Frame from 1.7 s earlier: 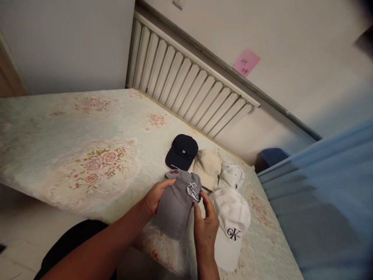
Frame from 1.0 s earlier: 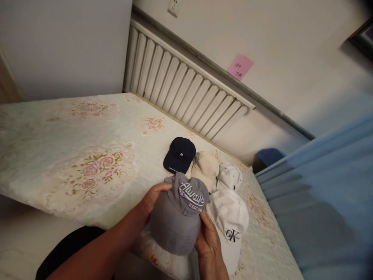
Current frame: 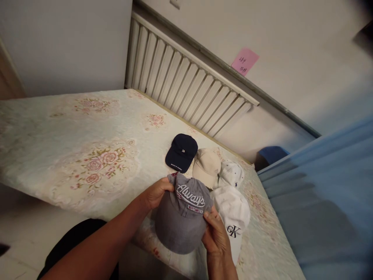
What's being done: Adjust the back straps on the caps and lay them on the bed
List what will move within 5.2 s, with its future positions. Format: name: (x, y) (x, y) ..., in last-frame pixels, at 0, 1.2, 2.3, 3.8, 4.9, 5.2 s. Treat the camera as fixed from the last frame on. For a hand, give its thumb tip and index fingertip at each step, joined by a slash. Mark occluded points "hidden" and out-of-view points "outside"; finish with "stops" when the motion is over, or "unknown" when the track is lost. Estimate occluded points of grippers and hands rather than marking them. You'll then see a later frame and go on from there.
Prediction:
gray baseball cap with white lettering: (184, 212) (185, 209) (184, 212) (178, 218) stops
left hand: (175, 193)/(186, 181) (183, 193)/(187, 184) (182, 200)/(187, 191) (182, 196)/(185, 198) (180, 200)/(181, 193) (181, 198)/(182, 192)
right hand: (205, 212)/(203, 194) (205, 208)/(206, 196) (205, 206)/(207, 199) (193, 204)/(190, 209) (191, 204)/(187, 205) (192, 205)/(190, 201)

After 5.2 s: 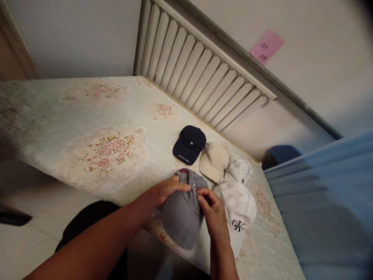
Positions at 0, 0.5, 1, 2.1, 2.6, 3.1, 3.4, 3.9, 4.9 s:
gray baseball cap with white lettering: (185, 207) (183, 206) (183, 207) (185, 212) (186, 214) stops
left hand: (189, 188)/(189, 183) (188, 186)/(190, 181) (189, 182)/(190, 179) (192, 195)/(195, 196) (192, 197)/(194, 199) (190, 197)/(194, 198) (190, 202)/(193, 201) (190, 199)/(193, 200) (189, 201)/(191, 198)
right hand: (200, 196)/(197, 192) (197, 203)/(197, 196) (199, 197)/(196, 195) (197, 201)/(195, 196) (197, 201)/(196, 199) (197, 203)/(193, 203) (197, 203)/(191, 203) (199, 205)/(195, 205) (199, 206)/(196, 204)

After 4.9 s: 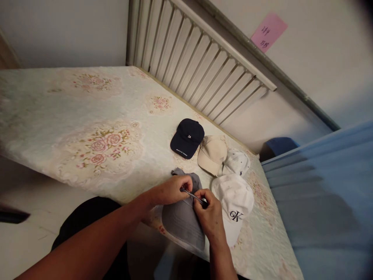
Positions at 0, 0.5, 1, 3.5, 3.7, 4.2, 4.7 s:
gray baseball cap with white lettering: (184, 209) (182, 209) (186, 203) (176, 182) (173, 182) (172, 182) (185, 180)
left hand: (187, 194)/(189, 192) (187, 194)/(189, 192) (189, 183)/(187, 181) (184, 202)/(186, 180) (179, 207)/(185, 189) (186, 192)/(192, 188) (188, 172)/(194, 177)
right hand: (198, 199)/(194, 197) (195, 199)/(193, 197) (201, 194)/(199, 195) (171, 213)/(170, 195) (163, 214)/(165, 196) (168, 215)/(167, 193) (194, 208)/(193, 188)

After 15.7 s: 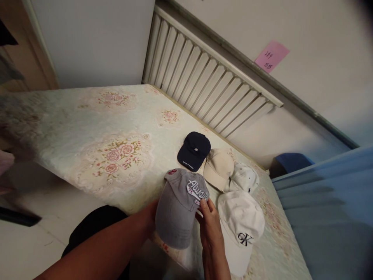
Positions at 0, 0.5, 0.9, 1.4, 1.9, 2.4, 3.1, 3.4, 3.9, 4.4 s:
gray baseball cap with white lettering: (180, 206) (178, 210) (184, 224) (194, 261) (205, 276) (203, 279) (202, 279) outside outside outside
right hand: (203, 199)/(202, 191) (203, 201)/(198, 198) (207, 218)/(207, 208) (217, 246)/(215, 224) (234, 270)/(225, 237) (230, 265)/(225, 236) (230, 266)/(225, 242) (231, 269)/(224, 239) (229, 268)/(223, 242) (226, 266)/(221, 241)

